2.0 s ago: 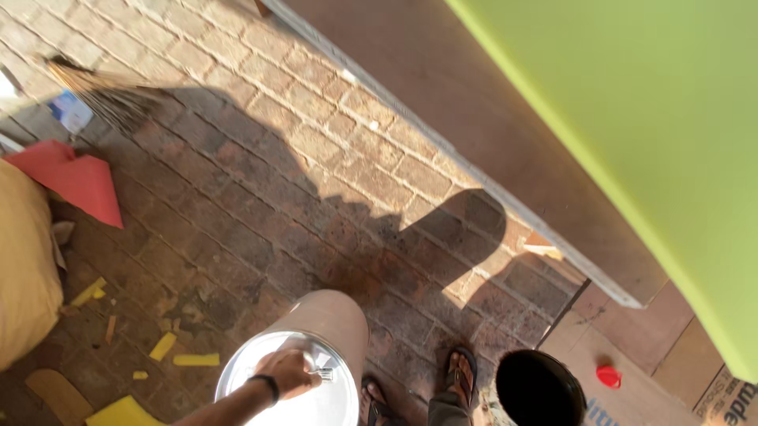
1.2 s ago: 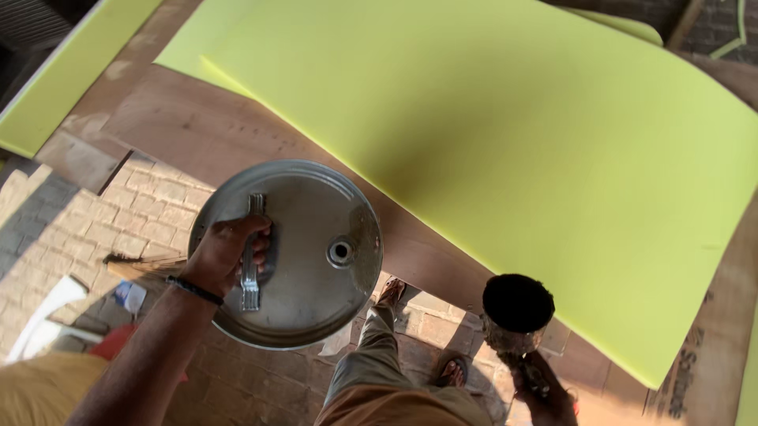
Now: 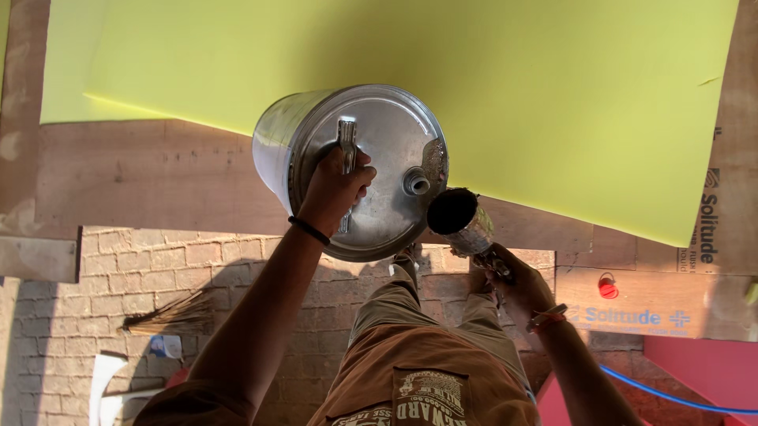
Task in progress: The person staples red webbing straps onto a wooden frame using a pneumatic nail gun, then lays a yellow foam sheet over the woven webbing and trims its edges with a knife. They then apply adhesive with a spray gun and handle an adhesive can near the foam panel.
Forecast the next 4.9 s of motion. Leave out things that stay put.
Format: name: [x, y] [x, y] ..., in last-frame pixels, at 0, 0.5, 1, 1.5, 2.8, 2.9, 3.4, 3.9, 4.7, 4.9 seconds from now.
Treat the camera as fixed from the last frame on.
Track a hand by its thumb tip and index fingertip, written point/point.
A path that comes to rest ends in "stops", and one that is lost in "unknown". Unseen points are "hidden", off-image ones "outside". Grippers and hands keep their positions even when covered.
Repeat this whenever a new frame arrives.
large metal adhesive can: [349, 168] [372, 181] [371, 199] [373, 198] [374, 196] [374, 195] [365, 181] [291, 178] [285, 319] [315, 361]
glue-encrusted spray gun with cup: [468, 233] [478, 253] [469, 271] [469, 269] [471, 266] [470, 266] [465, 251] [445, 217] [479, 188] [464, 211]
blue air hose: [675, 400] [675, 400] [675, 400] [675, 400] [675, 400] [675, 400] [675, 400] [608, 333] hidden hidden
left hand: [371, 172]/[363, 165] [444, 236]/[446, 228] [449, 276]/[448, 260] [451, 274]/[450, 256] [449, 275]/[454, 254] [451, 274]/[454, 252] [397, 197]/[408, 214] [249, 159]/[265, 172] [253, 343]/[259, 341] [289, 374]/[296, 372]
right hand: [490, 273]/[492, 245] [495, 291]/[499, 264] [487, 305]/[489, 278] [486, 303]/[489, 277] [487, 303]/[491, 277] [486, 302]/[491, 276] [486, 282]/[487, 254] [467, 247]/[468, 215] [486, 231]/[488, 200] [474, 257]/[472, 224]

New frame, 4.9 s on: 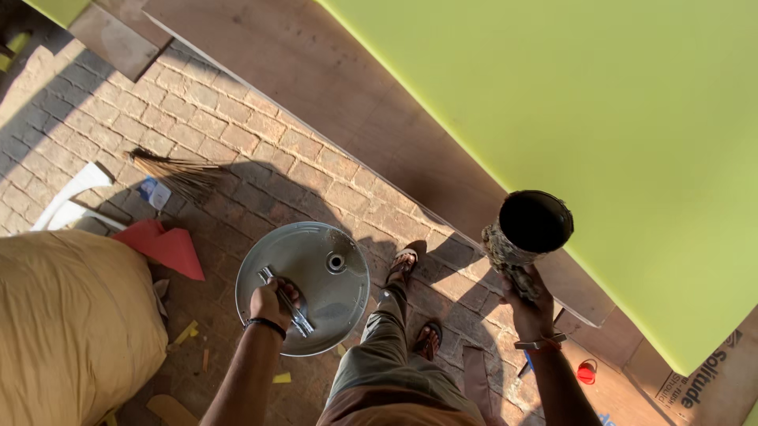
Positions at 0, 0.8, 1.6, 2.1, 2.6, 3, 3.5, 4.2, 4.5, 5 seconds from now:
large metal adhesive can: [302, 288] [347, 338] [331, 297] [332, 298] [332, 298] [332, 298] [332, 298] [332, 298] [332, 298] hidden
glue-encrusted spray gun with cup: [521, 243] [462, 293] [505, 332] outside outside outside [581, 417] [523, 411] outside outside
small red cap: [586, 373] [586, 373] [586, 373] [586, 373] [586, 373] [580, 392] [360, 307] [337, 278] [337, 289] hidden
left hand: [275, 283]/[284, 285] [328, 324]/[330, 331] [317, 289]/[318, 294] [356, 353]/[358, 351] [554, 407]/[558, 389] [572, 385]/[568, 375] [362, 308]/[354, 304] [341, 284]/[332, 270] [372, 331]/[369, 319] outside
right hand: [505, 285]/[520, 258] [450, 324]/[458, 305] [472, 359]/[483, 343] outside outside outside outside/[556, 415] [499, 423]/[515, 411] outside outside

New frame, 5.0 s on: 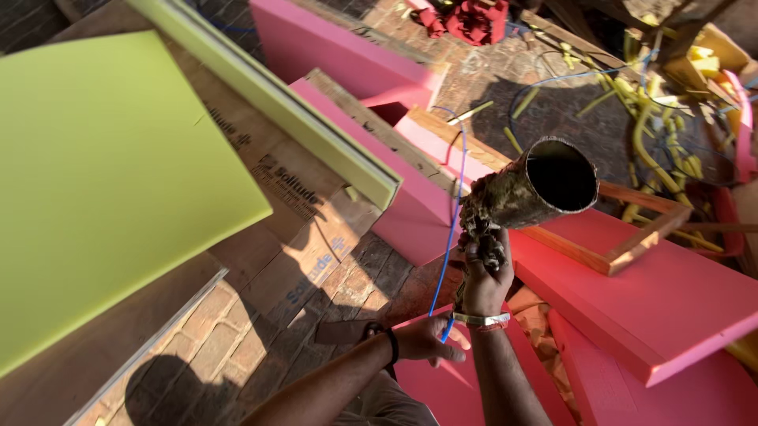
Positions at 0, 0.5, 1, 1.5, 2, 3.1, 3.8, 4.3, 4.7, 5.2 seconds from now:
glue-encrusted spray gun with cup: [513, 199] [757, 173] outside outside outside outside outside outside outside outside
blue air hose: [444, 272] [460, 238] [541, 190] [592, 142] [595, 67] outside outside outside outside outside
left hand: [459, 359]/[468, 331] [456, 232]/[457, 230] [536, 156]/[528, 149] [595, 99]/[593, 89] [601, 33]/[597, 26] outside outside outside outside outside
right hand: [475, 248]/[491, 225] [663, 211]/[698, 190] [739, 205]/outside outside [739, 61]/outside outside outside outside outside outside

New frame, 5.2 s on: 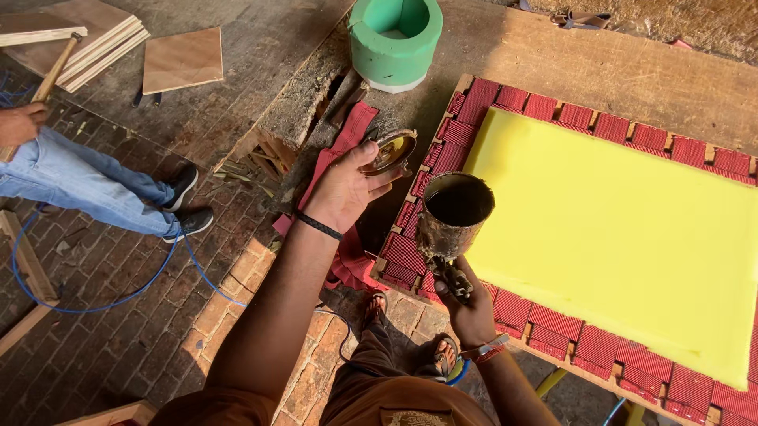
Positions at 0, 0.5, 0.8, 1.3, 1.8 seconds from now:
glue-encrusted spray gun with cup: [449, 227] [426, 235] [403, 236] [370, 223] [370, 224]
blue air hose: [457, 376] [457, 379] [451, 379] [282, 341] [277, 336]
round spray gun cup lid: [388, 153] [433, 233] [372, 232] [339, 202] [330, 199]
left hand: [370, 146]/[387, 143] [449, 247]/[435, 183] [409, 248]/[396, 188] [372, 126]/[362, 53] [392, 170]/[390, 128]
right hand: [437, 285]/[459, 254] [423, 288]/[440, 252] [405, 285]/[422, 247] [381, 273]/[395, 235] [374, 269]/[387, 234]

